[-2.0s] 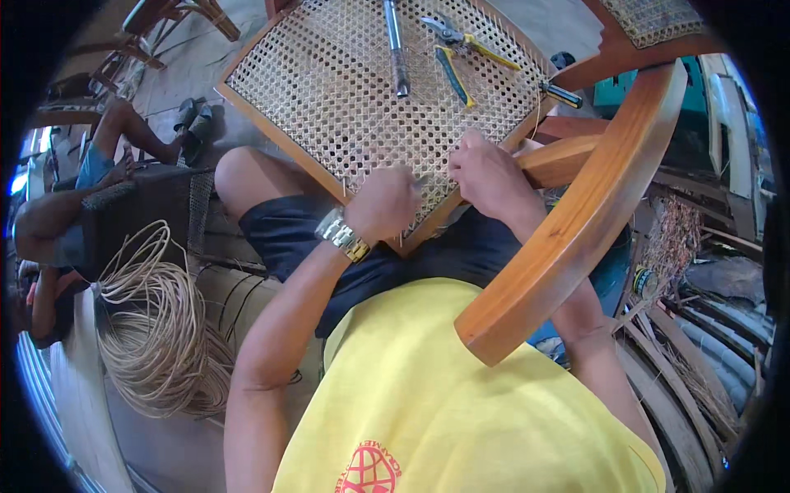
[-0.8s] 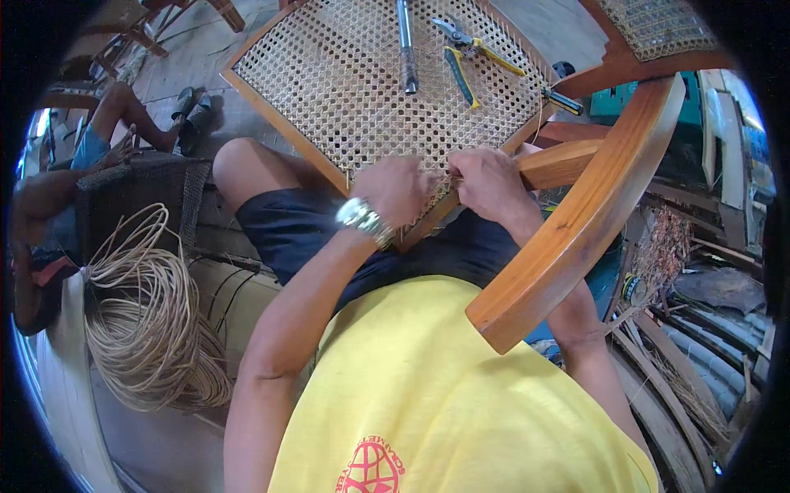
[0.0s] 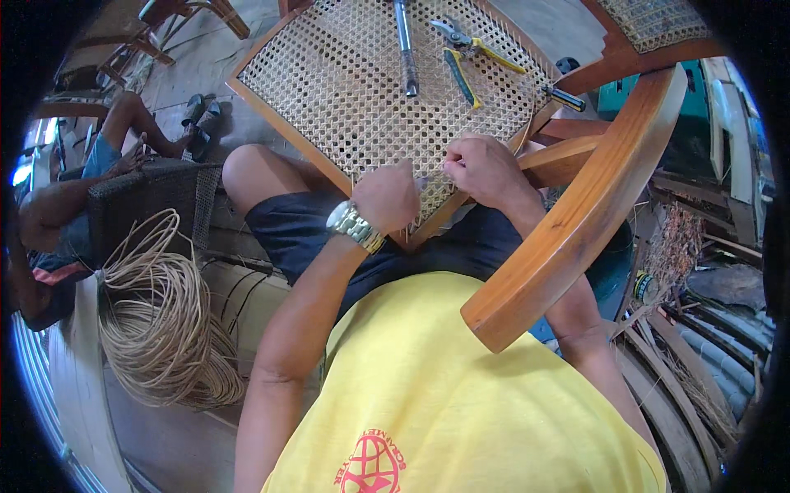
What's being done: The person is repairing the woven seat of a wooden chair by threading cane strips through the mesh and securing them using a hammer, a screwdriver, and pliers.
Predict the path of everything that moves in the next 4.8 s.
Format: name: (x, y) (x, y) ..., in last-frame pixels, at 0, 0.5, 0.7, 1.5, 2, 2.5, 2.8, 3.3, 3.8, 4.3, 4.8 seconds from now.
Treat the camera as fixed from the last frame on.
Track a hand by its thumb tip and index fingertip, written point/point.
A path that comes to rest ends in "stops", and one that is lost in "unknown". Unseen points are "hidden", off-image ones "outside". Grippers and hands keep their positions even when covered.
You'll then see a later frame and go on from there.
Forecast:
small pointed metal blade tool: (418, 184) (392, 181) (381, 180) (329, 178) (408, 182) hidden hidden hidden (365, 192) (383, 187) (400, 183)
thin cane strip: (437, 170) (439, 178) (437, 173) (428, 174) (423, 174) hidden hidden hidden (383, 169) (416, 175) (409, 173)
left hand: (415, 184)/(404, 183) (425, 182)/(414, 188) (429, 177)/(416, 182) (325, 183)/(318, 192) (400, 185)/(390, 189) (416, 186)/(403, 187) (407, 180)/(395, 188) (310, 189)/(297, 204) (359, 193)/(347, 199) (390, 188)/(381, 188) (390, 175)/(384, 186)
right hand: (452, 164)/(457, 162) (449, 167)/(454, 166) (444, 170)/(447, 168) (414, 199)/(411, 183) (436, 166)/(441, 161) (448, 164)/(455, 161) (437, 171)/(438, 168) (431, 189)/(429, 174) (398, 175)/(402, 170) (432, 163)/(438, 163) (419, 167)/(424, 164)

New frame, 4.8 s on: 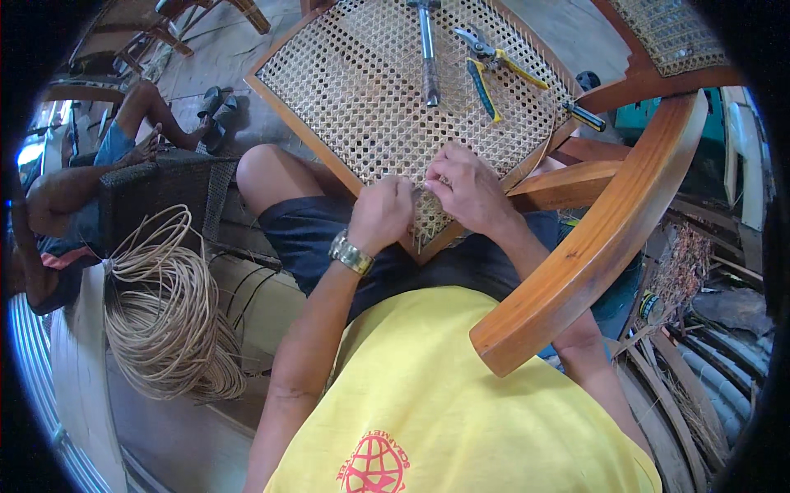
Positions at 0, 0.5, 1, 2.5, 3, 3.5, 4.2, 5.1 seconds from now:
small pointed metal blade tool: (416, 192) (417, 191) (418, 191) hidden hidden (307, 200) (387, 194) (389, 192)
thin cane strip: (426, 184) (434, 185) (437, 184) (422, 181) (414, 186) (410, 184) (404, 182) (401, 190)
left hand: (407, 183)/(399, 194) (411, 199)/(407, 194) (408, 193)/(403, 195) (399, 193)/(387, 195) (401, 184)/(391, 194) (307, 208)/(299, 222) (377, 195)/(368, 199) (383, 187)/(366, 195)
right hand: (436, 178)/(441, 175) (447, 175)/(451, 174) (437, 183)/(440, 181) (439, 174)/(445, 175) (426, 186)/(430, 184) (412, 203)/(412, 186) (418, 178)/(421, 175) (414, 197)/(415, 186)

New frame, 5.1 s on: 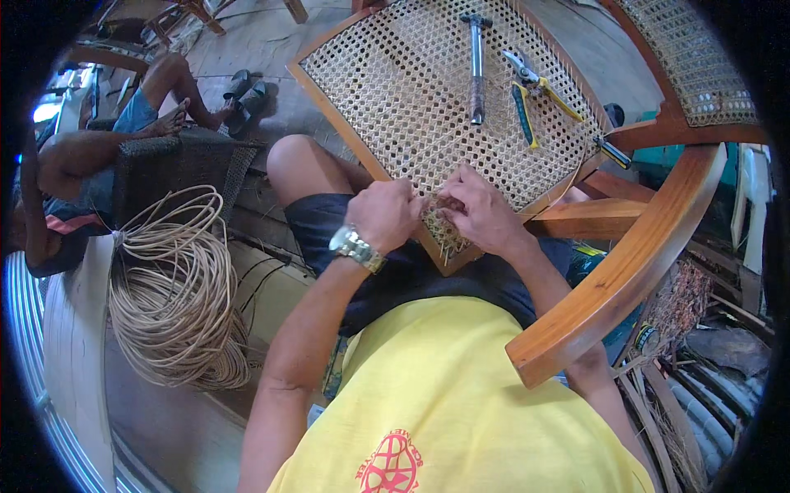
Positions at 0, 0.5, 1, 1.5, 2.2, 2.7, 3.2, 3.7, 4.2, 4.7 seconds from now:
small pointed metal blade tool: (425, 201) (367, 206) hidden hidden hidden hidden (396, 192) (398, 202) (434, 232) (434, 231)
thin cane strip: (438, 201) (411, 192) (421, 197) (423, 195) (424, 196) (412, 195) (427, 184) (410, 178) (411, 190) (408, 191)
left hand: (420, 196)/(400, 201) (360, 212)/(359, 216) (404, 199)/(395, 197) (413, 202)/(400, 207) (411, 194)/(398, 201) (375, 186)/(356, 193) (407, 203)/(395, 196) (404, 202)/(397, 195) (423, 230)/(422, 222) (422, 231)/(417, 226)
right hand: (449, 210)/(451, 199) (422, 207)/(420, 195) (432, 196)/(433, 193) (441, 191)/(444, 191) (436, 194)/(440, 193) (435, 206)/(438, 197) (436, 184)/(437, 174) (415, 182)/(424, 171) (414, 197)/(414, 171) (411, 200)/(412, 182)

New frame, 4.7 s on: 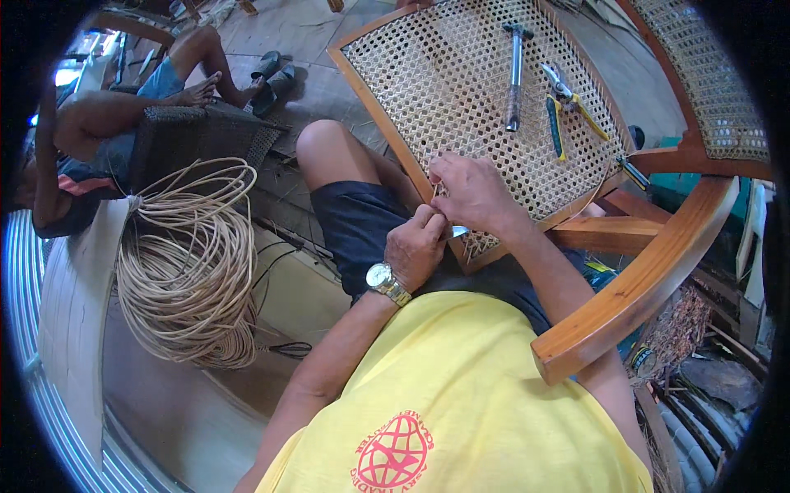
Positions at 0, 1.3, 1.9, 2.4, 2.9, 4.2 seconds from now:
yellow and green handled cutting pliers: (565, 99) (571, 109) (510, 196) (466, 220) (454, 221) (560, 148)
small pointed metal blade tool: (458, 230) (391, 180) (404, 188) (403, 188) (399, 187) (412, 189)
left hand: (446, 229)/(442, 224) (414, 182)/(414, 175) (425, 184)/(422, 181) (424, 183)/(420, 181) (421, 181)/(415, 180) (421, 190)/(421, 185)
right hand: (438, 197)/(441, 180) (550, 121)/(597, 121) (525, 200)/(505, 198) (483, 212)/(461, 232) (461, 224)/(452, 237) (440, 196)/(444, 186)

